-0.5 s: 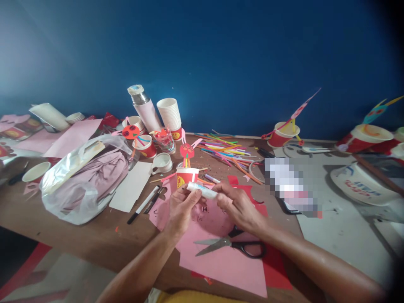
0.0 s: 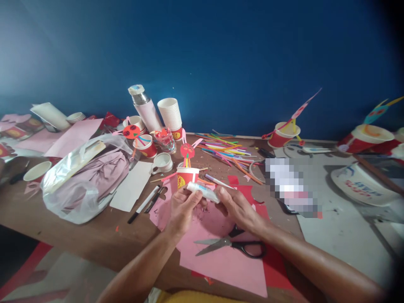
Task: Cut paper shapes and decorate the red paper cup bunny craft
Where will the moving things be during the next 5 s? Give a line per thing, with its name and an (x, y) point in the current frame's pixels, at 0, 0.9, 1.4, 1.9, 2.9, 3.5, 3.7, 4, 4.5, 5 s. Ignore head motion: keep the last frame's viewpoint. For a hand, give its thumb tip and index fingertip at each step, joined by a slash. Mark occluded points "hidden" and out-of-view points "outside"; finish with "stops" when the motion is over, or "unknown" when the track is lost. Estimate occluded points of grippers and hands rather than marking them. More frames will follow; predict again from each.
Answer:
white glue tube: (204, 192) (211, 199) (205, 193) (223, 161) (185, 165) (187, 167) (212, 168) (220, 179) (211, 197) (211, 195)
red paper cup bunny craft: (187, 178) (187, 178) (187, 178) (187, 178) (183, 181) (177, 184) stops
left hand: (203, 191)/(204, 193) (209, 198)/(211, 198) (205, 194)/(208, 198) (218, 199)/(215, 189) (209, 194)/(207, 189) (206, 189)/(203, 189) (206, 189)/(203, 187) (201, 187)/(202, 184) stops
right hand: (217, 191)/(215, 206) (219, 187)/(216, 209) (218, 188)/(205, 188) (231, 167)/(225, 169) (195, 163)/(192, 169) (198, 170)/(191, 168) (215, 173)/(212, 165) (221, 184)/(218, 177) (218, 199)/(206, 195) (219, 197)/(207, 193)

